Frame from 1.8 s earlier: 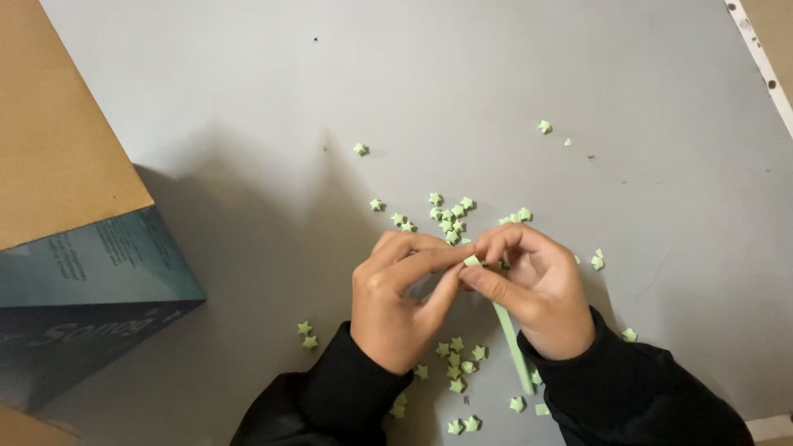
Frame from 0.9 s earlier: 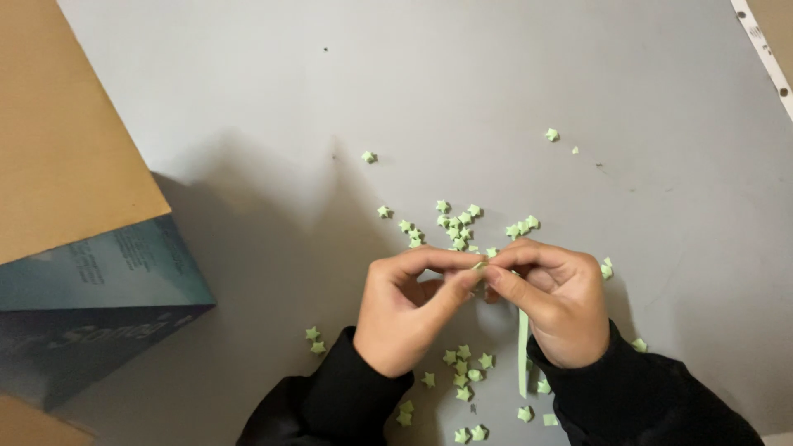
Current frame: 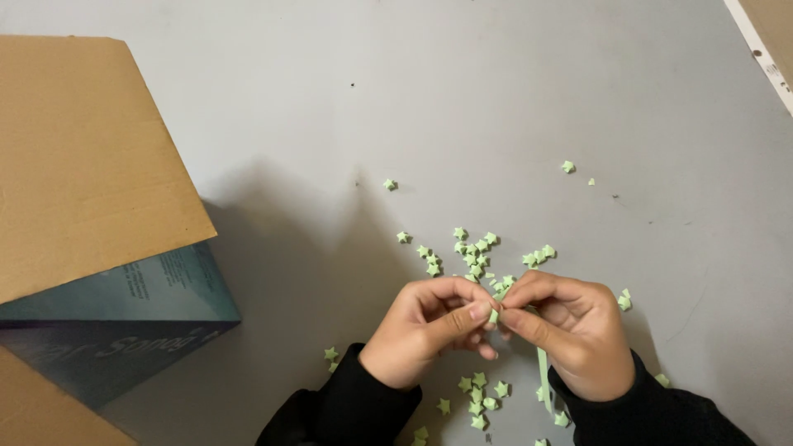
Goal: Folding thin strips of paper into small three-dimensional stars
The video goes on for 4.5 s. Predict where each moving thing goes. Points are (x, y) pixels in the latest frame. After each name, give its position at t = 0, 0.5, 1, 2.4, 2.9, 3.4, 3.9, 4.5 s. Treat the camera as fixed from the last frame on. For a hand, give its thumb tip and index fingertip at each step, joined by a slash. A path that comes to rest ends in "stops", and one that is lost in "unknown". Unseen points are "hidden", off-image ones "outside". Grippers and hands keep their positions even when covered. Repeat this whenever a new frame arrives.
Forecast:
green paper strip folded into a star: (494, 313) (501, 304) (490, 298) (495, 302) (500, 301) (492, 297) (498, 301) (492, 294)
left hand: (488, 310)/(493, 316) (493, 313)/(504, 304) (476, 288)/(485, 293) (490, 305)/(498, 297) (495, 304)/(512, 289) (479, 284)/(489, 289) (489, 302)/(502, 301) (486, 293)/(487, 287)
right hand: (507, 317)/(506, 315) (503, 307)/(515, 308) (501, 302)/(499, 300) (506, 301)/(508, 301) (499, 306)/(518, 305) (501, 300)/(502, 293) (505, 306)/(519, 301) (503, 301)/(499, 292)

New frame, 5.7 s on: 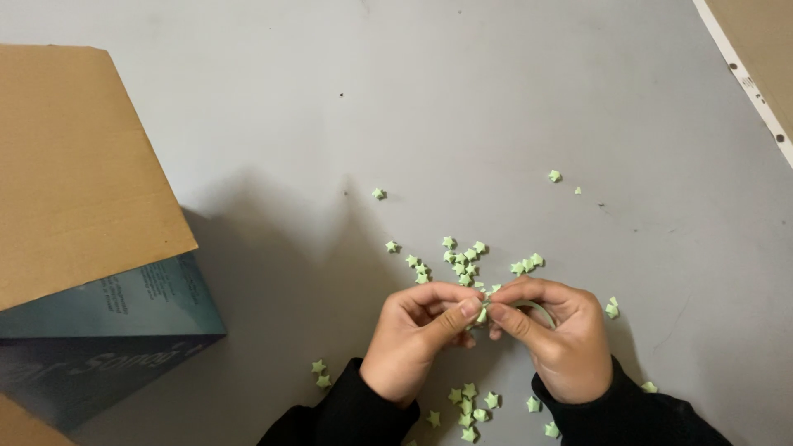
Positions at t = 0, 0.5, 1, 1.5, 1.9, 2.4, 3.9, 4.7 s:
green paper strip folded into a star: (483, 312) (486, 302) (488, 307) (499, 308) (484, 302) (478, 303) (486, 311) (480, 297)
left hand: (474, 306)/(480, 304) (483, 307)/(483, 291) (481, 310)/(485, 300) (484, 313)/(501, 293) (471, 296)/(474, 297) (462, 292)/(471, 294) (483, 309)/(494, 298) (469, 291)/(477, 291)

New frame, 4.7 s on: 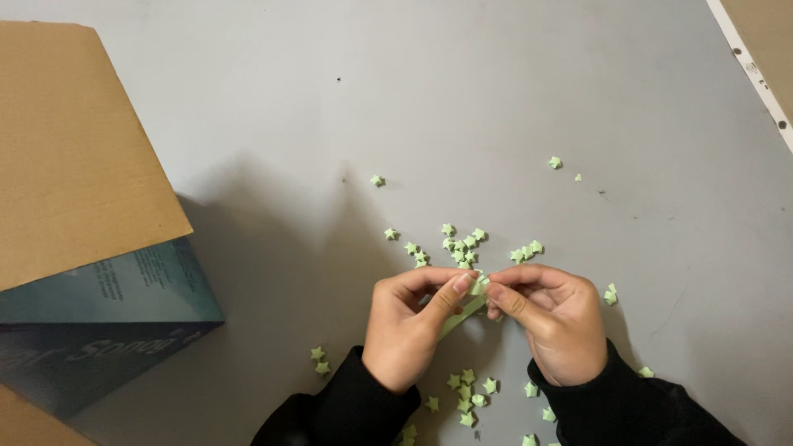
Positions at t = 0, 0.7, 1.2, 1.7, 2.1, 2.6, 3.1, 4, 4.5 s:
green paper strip folded into a star: (480, 285) (482, 286) (484, 290) (486, 300) (485, 287) (481, 289) (481, 290) (480, 295) (484, 290)
left hand: (468, 279)/(476, 279) (474, 283)/(480, 277) (473, 283)/(478, 284) (480, 292)/(495, 283) (481, 291)/(489, 276) (477, 289)/(468, 282) (478, 297)/(470, 293) (476, 294)/(462, 303) (480, 293)/(470, 292)
right hand: (490, 291)/(490, 282) (495, 290)/(495, 278) (493, 293)/(499, 281) (495, 301)/(505, 279) (494, 289)/(495, 271) (473, 304)/(484, 281) (483, 297)/(481, 278) stops

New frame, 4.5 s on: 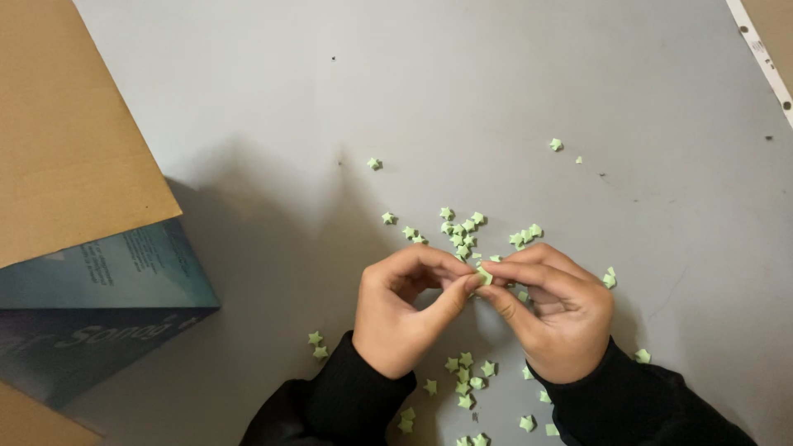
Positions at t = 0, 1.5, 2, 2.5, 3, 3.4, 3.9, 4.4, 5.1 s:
left hand: (479, 279)/(469, 278) (461, 269)/(476, 258) (470, 273)/(470, 279) (468, 271)/(470, 280) (466, 273)/(469, 282) (473, 269)/(466, 278) (473, 276)/(474, 284) stops

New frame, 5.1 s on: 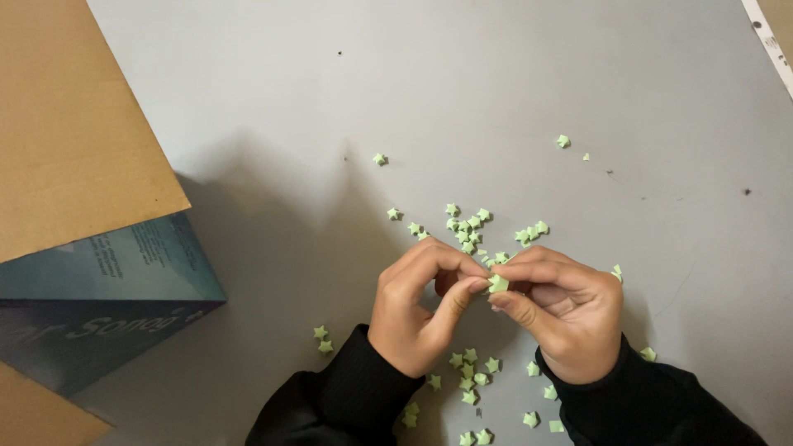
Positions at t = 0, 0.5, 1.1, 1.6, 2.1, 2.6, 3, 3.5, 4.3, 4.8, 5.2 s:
green paper strip folded into a star: (498, 284) (502, 304) (503, 291) stops
left hand: (482, 273)/(480, 282) (486, 292)/(487, 297) (488, 286)/(487, 292) (484, 280)/(485, 285) (478, 278)/(479, 286) (483, 281)/(486, 286) (489, 284)/(491, 287) (485, 285)/(488, 290) (482, 285)/(485, 288) (488, 287)/(490, 293) (487, 289)/(489, 292)
right hand: (494, 297)/(496, 275) (495, 321)/(501, 294) (492, 310)/(508, 286) (496, 305)/(508, 281) (492, 308)/(503, 280) (501, 308)/(496, 283) (502, 310)/(511, 283) stops

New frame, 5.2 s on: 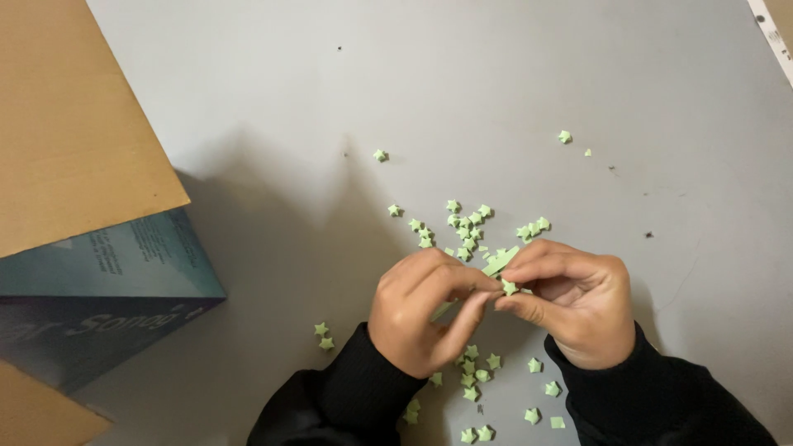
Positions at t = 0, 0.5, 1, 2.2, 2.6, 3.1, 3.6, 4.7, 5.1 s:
long green paper strip: (492, 266) (492, 266) (491, 282) (515, 263) (539, 271) (544, 336) (536, 328) (555, 328) (545, 274)
short green paper piece: hidden hidden hidden hidden hidden (470, 245) (454, 203) (457, 287) hidden
left hand: (490, 286)/(492, 288) (516, 299)/(506, 307) (486, 304)/(462, 288) (482, 295)/(481, 292) (460, 259)/(468, 254) (421, 235)/(428, 238) (436, 241)/(434, 223) (506, 338)/(535, 317) (504, 293)/(499, 256)
right hand: (499, 307)/(508, 282) (536, 324)/(547, 279) (561, 231)/(553, 216) (505, 273)/(514, 215) (539, 265)/(505, 240) (539, 258)/(527, 302) (523, 263)/(529, 202) (511, 280)/(497, 278) (501, 273)/(499, 295)

